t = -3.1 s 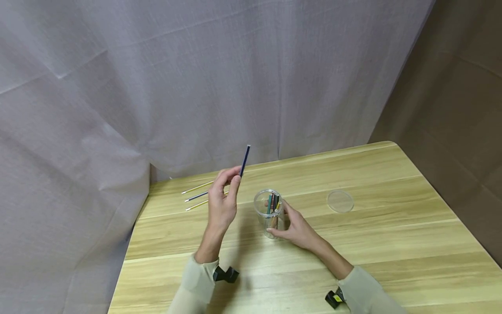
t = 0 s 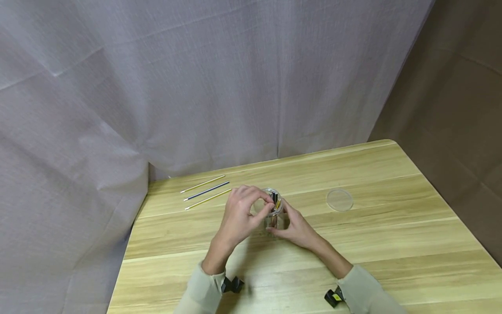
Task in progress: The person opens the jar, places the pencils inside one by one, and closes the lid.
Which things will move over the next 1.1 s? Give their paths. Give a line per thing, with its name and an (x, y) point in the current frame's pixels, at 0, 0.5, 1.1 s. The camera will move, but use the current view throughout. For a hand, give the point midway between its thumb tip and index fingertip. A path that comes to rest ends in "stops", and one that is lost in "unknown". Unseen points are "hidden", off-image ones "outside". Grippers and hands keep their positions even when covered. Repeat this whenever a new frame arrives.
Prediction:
left hand: (280, 203) (269, 194) (259, 187)

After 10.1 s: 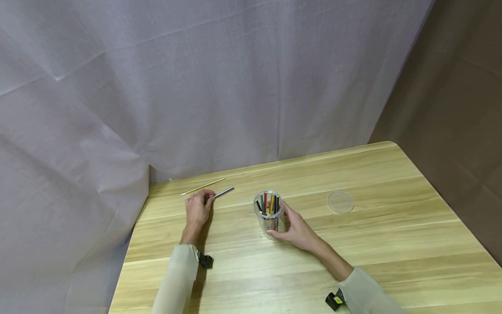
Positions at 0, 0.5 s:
blue and silver striped pencil: (213, 197) (224, 188)
left hand: (223, 195) (233, 187)

